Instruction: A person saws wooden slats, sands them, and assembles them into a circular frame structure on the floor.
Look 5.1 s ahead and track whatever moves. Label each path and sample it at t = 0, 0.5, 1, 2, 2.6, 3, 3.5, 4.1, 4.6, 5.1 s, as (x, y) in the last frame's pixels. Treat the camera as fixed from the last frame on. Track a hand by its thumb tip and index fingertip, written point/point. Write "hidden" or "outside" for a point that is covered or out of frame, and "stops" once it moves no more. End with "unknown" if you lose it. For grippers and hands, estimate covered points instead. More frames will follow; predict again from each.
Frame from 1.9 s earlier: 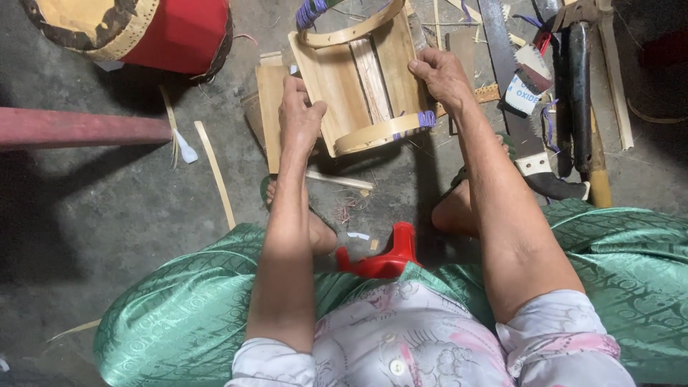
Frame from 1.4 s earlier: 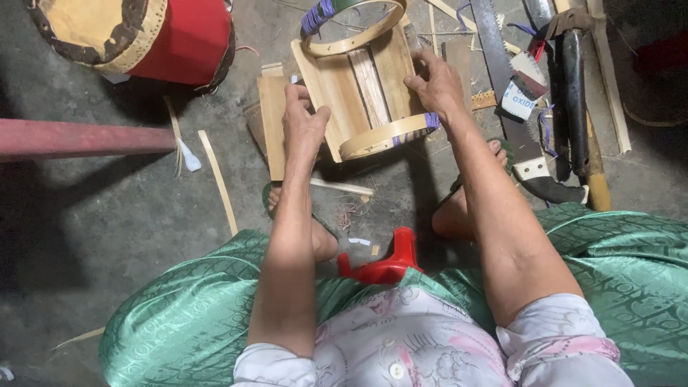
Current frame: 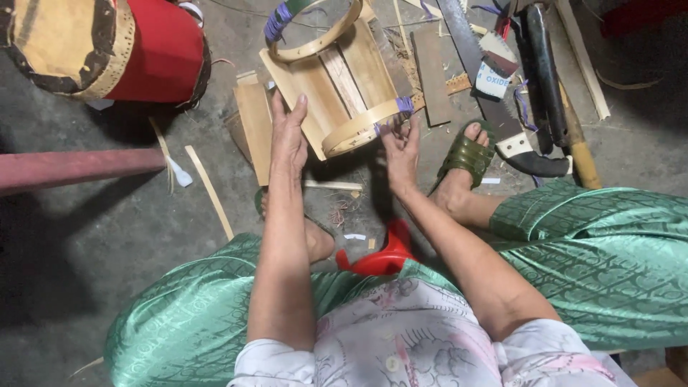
wooden slat frame with two bamboo hoops: (340, 77) (349, 70) (348, 81) (338, 97) (345, 97) (344, 97) (339, 101) (335, 101) (329, 100) (332, 108)
left hand: (299, 101)/(277, 90) (273, 76)/(285, 71) (277, 2)/outside (297, 89)/(292, 82) (302, 92)/(289, 75) (304, 97)/(296, 81) (304, 93)/(298, 82) (302, 95)/(296, 84) (300, 99)/(296, 92) (302, 109)/(294, 104)
right hand: (384, 126)/(411, 116) (389, 117)/(394, 115) (393, 122)/(396, 114) (398, 63)/(398, 56) (395, 65)/(399, 48) (399, 64)/(404, 54) (400, 80)/(403, 73) (398, 81)/(402, 71) (396, 88)/(397, 77) (396, 84)/(397, 71)

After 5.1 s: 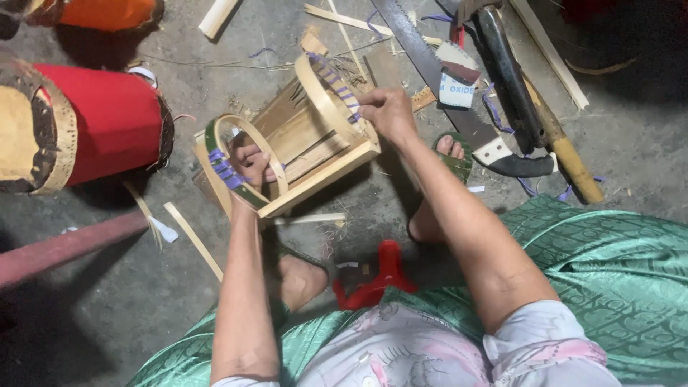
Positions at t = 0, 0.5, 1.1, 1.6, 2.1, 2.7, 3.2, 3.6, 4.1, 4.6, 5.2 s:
wooden slat frame with two bamboo hoops: (299, 145) (312, 140) (319, 137) (305, 135) (308, 134) (321, 139) (307, 142) (300, 137) (328, 155) (328, 159) (312, 161)
left hand: (270, 150)/(263, 144) (271, 153)/(257, 139) (268, 153)/(259, 142) (271, 150)/(255, 135) (274, 152)/(260, 137) (277, 155)/(262, 145) (198, 121)/(201, 122) (331, 119)/(314, 94) (335, 120)/(330, 96) (343, 135)/(336, 95) (322, 89)/(327, 85)
right hand: (358, 113)/(356, 100) (343, 86)/(351, 87) (341, 82)/(364, 89) (348, 86)/(349, 82) (357, 83)/(352, 91) (362, 79)/(361, 83) (352, 87)/(351, 83) (349, 91)/(347, 85) (350, 85)/(351, 84) (359, 97)/(375, 98) (365, 125)/(364, 101)

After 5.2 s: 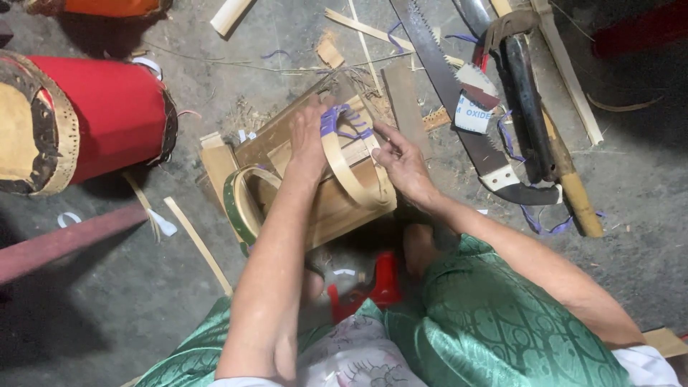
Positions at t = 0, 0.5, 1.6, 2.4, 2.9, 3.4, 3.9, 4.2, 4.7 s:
wooden slat frame with two bamboo hoops: (317, 185) (321, 180) (326, 162) (330, 153) (318, 157) (311, 160) stops
left hand: (333, 115)/(338, 109) (327, 116)/(337, 113) (274, 161)/(264, 154) (277, 161)/(263, 147) (278, 161)/(267, 154) (278, 165)/(265, 152) (279, 168)/(264, 151) (276, 163)/(255, 146) (171, 185)/(167, 183)
right hand: (374, 151)/(375, 125) (376, 146)/(374, 120) (383, 144)/(387, 132) (383, 115)/(391, 116) (374, 116)/(373, 110) (366, 119)/(368, 108) stops

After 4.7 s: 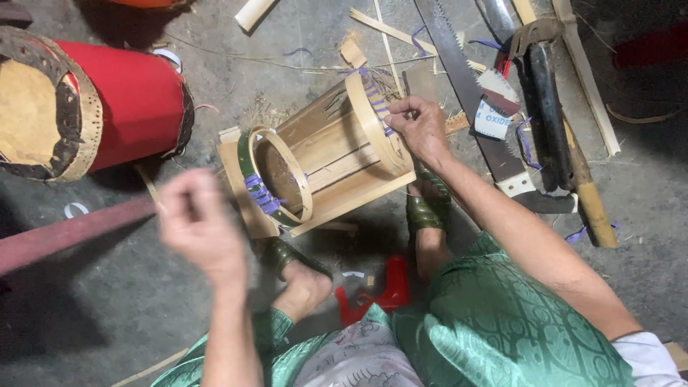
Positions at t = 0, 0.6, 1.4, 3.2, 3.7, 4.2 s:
wooden slat frame with two bamboo hoops: (331, 159) (327, 162) (322, 157) (358, 153) (359, 158) (345, 154)
left hand: (199, 172)/(195, 170) (343, 156)/(347, 124) (384, 110)/(365, 102) (364, 78)/(367, 87) (369, 94)/(361, 80) (361, 93)/(366, 92)
right hand: (384, 120)/(389, 109) (383, 118)/(386, 106) (393, 105)/(394, 103) unknown

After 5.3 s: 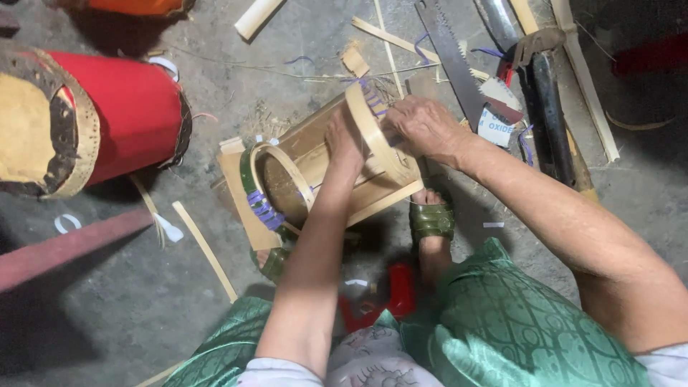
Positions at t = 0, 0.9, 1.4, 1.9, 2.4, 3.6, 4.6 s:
wooden slat frame with two bamboo hoops: (335, 167) (353, 161) (338, 167) (325, 172) stops
left hand: (375, 118)/(370, 114) (379, 124)/(384, 124) (375, 115)/(378, 113) (387, 128)/(384, 119) (382, 128)/(383, 122) (391, 122)/(384, 121) (380, 126)/(375, 126)
right hand: (389, 131)/(398, 125) (390, 128)/(406, 125) (390, 130)/(394, 128) (376, 123)/(383, 121) (381, 125)/(387, 126) (380, 122)/(388, 122) (384, 125)/(385, 117)

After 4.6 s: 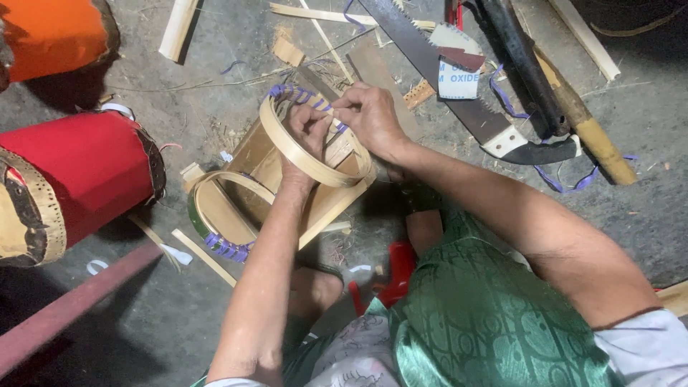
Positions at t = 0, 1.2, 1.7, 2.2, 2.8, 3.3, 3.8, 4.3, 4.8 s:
right hand: (333, 117)/(331, 108) (328, 121)/(331, 110) (326, 121)/(331, 105) (340, 122)/(332, 108) (327, 118)/(332, 105) (326, 118)/(325, 119) (324, 115)/(327, 118) (349, 93)/(346, 95) (335, 114)/(330, 110)

